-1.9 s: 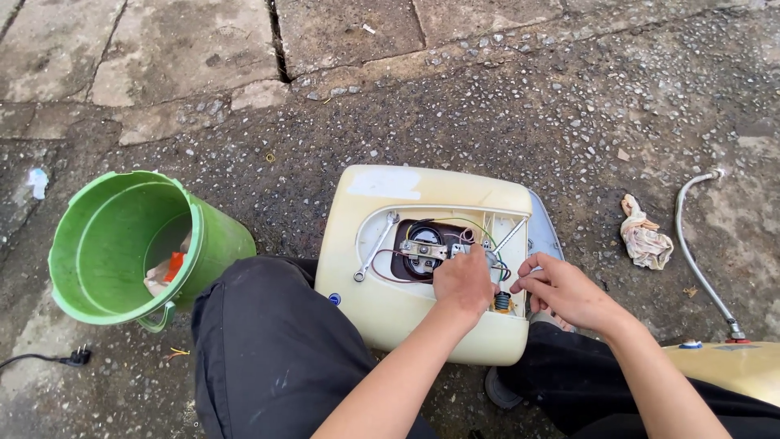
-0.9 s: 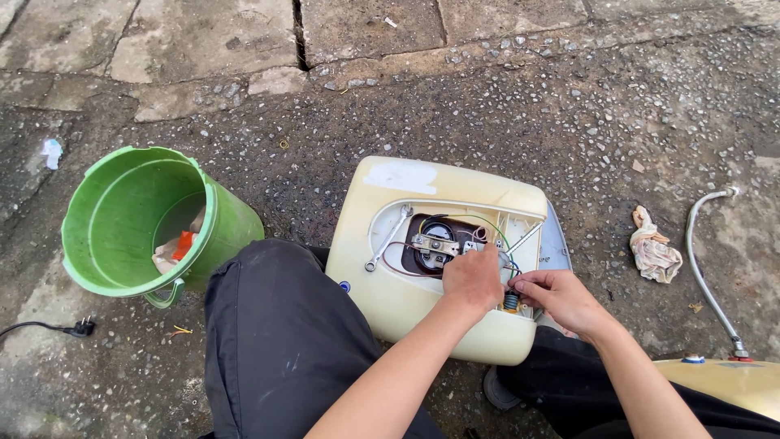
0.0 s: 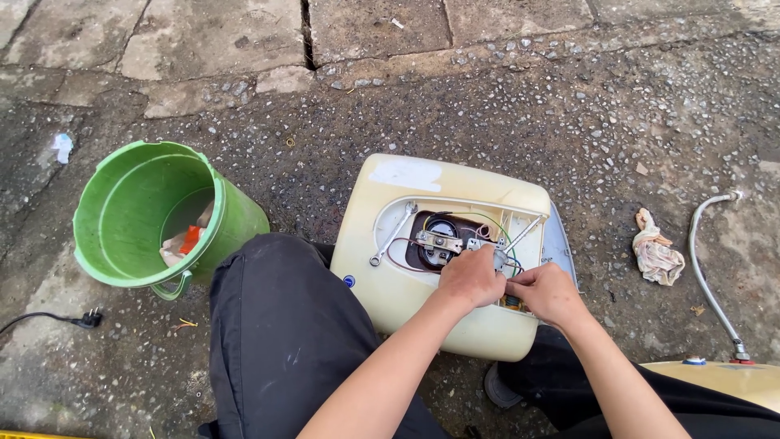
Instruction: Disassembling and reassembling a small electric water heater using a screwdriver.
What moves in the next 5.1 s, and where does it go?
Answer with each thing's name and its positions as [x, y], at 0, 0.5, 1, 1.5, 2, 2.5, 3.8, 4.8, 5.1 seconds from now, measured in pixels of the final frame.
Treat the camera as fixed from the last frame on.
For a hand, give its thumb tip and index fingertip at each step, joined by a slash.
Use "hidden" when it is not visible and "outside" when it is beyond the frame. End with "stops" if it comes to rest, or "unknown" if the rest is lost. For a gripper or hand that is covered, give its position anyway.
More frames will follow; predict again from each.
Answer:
screwdriver with gray and navy handle and metal cap: [507, 249] [483, 296] [499, 290] [503, 292] hidden hidden hidden hidden hidden
left hand: [498, 277]/[487, 267] [461, 304]/[467, 294] [471, 293]/[476, 291] [474, 296]/[476, 295] [525, 292]/[526, 279] [509, 283]/[508, 274] [559, 255]/[553, 241] [584, 281]/[606, 267] [579, 251]/[557, 244]
right hand: [510, 290]/[510, 285] [507, 301]/[509, 291] [509, 299]/[508, 289] [509, 301]/[507, 291] [509, 299]/[506, 299] [507, 297]/[517, 316] [526, 296]/[520, 290] [519, 289]/[524, 278] [524, 288]/[525, 285]

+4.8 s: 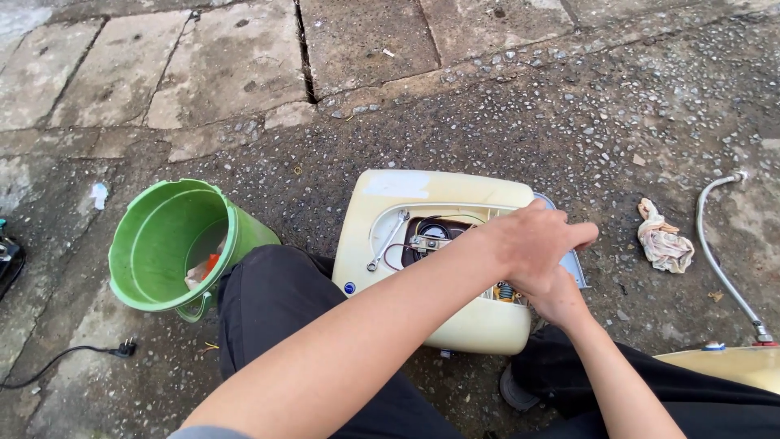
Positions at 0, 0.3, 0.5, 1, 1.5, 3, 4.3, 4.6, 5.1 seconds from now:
left hand: [554, 264]/[573, 248] [545, 235]/[527, 231] [529, 256]/[526, 242] [563, 234]/[566, 227] [565, 231]/[550, 221] [559, 245]/[538, 231] [549, 260]/[536, 245] [541, 257]/[542, 253] [544, 274]/[542, 251]
right hand: [510, 282]/[516, 272] [514, 280]/[517, 278] [520, 280]/[519, 293] [525, 288]/[519, 288] [528, 272]/[521, 256] [528, 271]/[530, 259] [526, 276]/[526, 271] [524, 279]/[521, 270] [523, 284]/[517, 279]

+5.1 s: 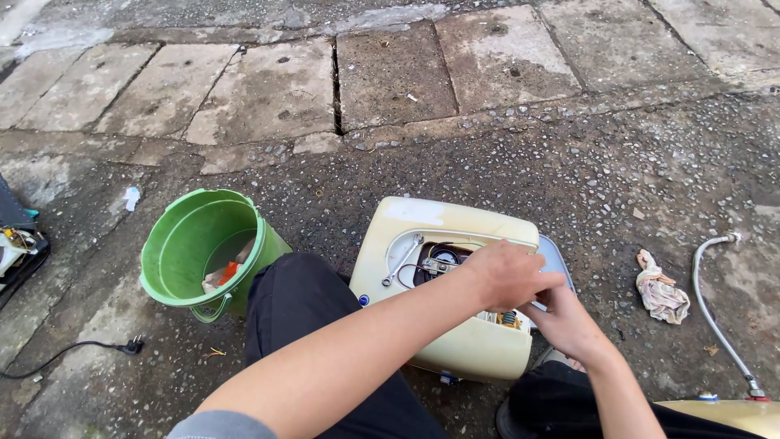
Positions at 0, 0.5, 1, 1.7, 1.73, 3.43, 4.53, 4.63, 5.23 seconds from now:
screwdriver with gray and navy handle and metal cap: hidden hidden hidden hidden hidden hidden [440, 228] [441, 234] [500, 279]
left hand: [546, 296]/[545, 275] [550, 299]/[543, 283] [548, 284]/[537, 271] [543, 282]/[531, 274] [533, 275]/[528, 274] [483, 305]/[478, 301] [473, 228]/[467, 229] [473, 231]/[466, 235] [520, 291]/[517, 286]
right hand: [525, 306]/[520, 301] [533, 310]/[532, 313] [527, 297]/[524, 296] [530, 298]/[533, 292] [528, 295]/[534, 290] [567, 335]/[569, 339] [533, 321]/[526, 321] stops

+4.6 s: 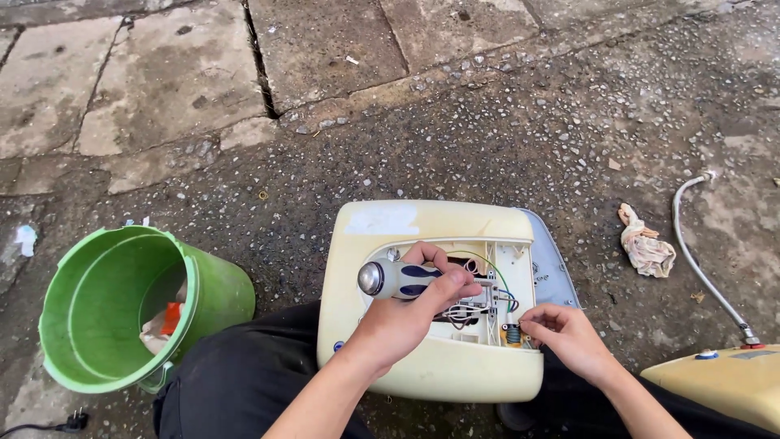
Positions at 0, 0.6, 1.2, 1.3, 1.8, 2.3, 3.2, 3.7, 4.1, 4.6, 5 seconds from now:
screwdriver with gray and navy handle and metal cap: [417, 282] [493, 309] [507, 309] [503, 304] [515, 301] [492, 313] [562, 318] [569, 320] [565, 325] [562, 322] [580, 319]
left hand: [458, 275]/[448, 278] [518, 323]/[512, 313] [524, 324]/[523, 318] [525, 321]/[523, 316] [534, 332]/[532, 326] [528, 339]/[525, 330] [583, 347]/[558, 314] [566, 349]/[534, 333] [565, 364]/[551, 313] [569, 347]/[547, 326] [589, 351]/[559, 325]
right hand: [527, 328]/[519, 329] [524, 334]/[518, 328] [524, 337]/[517, 329] [524, 337]/[518, 326] [522, 334]/[516, 326] [522, 332]/[512, 322] [560, 317]/[560, 294] [544, 330]/[589, 323] [563, 339]/[559, 300] [543, 328]/[575, 317] [566, 328]/[579, 302]

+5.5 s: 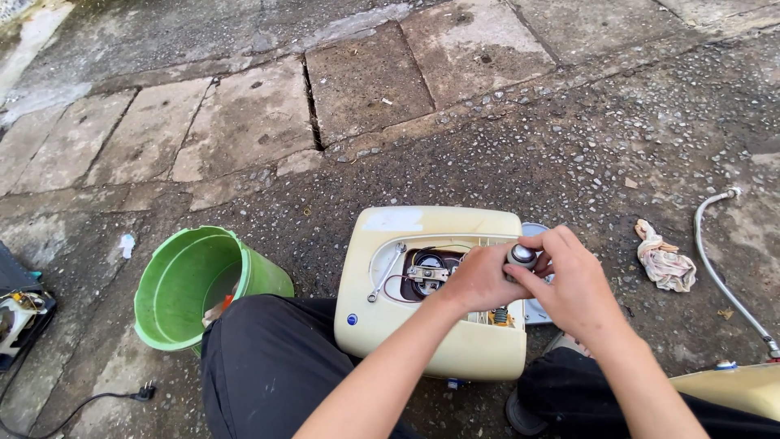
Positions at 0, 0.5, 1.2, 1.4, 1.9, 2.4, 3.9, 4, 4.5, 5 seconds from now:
screwdriver with gray and navy handle and metal cap: [518, 262] [527, 268] [522, 271] [542, 270] [527, 256] [519, 256] [531, 281] [531, 284] [533, 283] [508, 283]
left hand: [538, 293]/[526, 275] [537, 294]/[518, 287] [536, 290]/[524, 291] [543, 294]/[521, 279] [538, 283]/[514, 278] [524, 279]/[511, 279] [541, 297]/[537, 276] [541, 303]/[538, 280] [551, 320]/[542, 282] [512, 304]/[518, 275]
right hand: [514, 271]/[524, 242] [519, 271]/[513, 245] [513, 278]/[511, 254] [524, 260]/[548, 253] [516, 265]/[524, 235] [487, 244]/[531, 253] [547, 289]/[530, 272] [534, 282]/[539, 263] [522, 281]/[536, 269] [522, 293]/[497, 276]

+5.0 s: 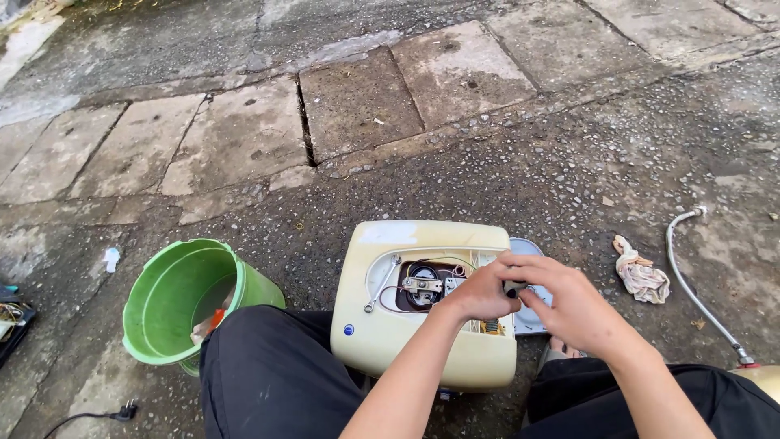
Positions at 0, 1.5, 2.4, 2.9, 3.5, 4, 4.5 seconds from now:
screwdriver with gray and navy handle and metal cap: [514, 287] [520, 282] [522, 275] [514, 286] [481, 293] [456, 299] [433, 303]
left hand: [517, 307]/[523, 280] [528, 304]/[516, 262] [554, 314]/[528, 279] [508, 297]/[512, 282] [504, 297]/[494, 284] [496, 294]/[500, 294] [426, 304]/[431, 295]
right hand: [528, 295]/[505, 278] [533, 288]/[510, 258] [520, 286]/[513, 263] [531, 295]/[529, 275] [545, 308]/[531, 285] [567, 277]/[563, 274] [533, 322]/[534, 324]

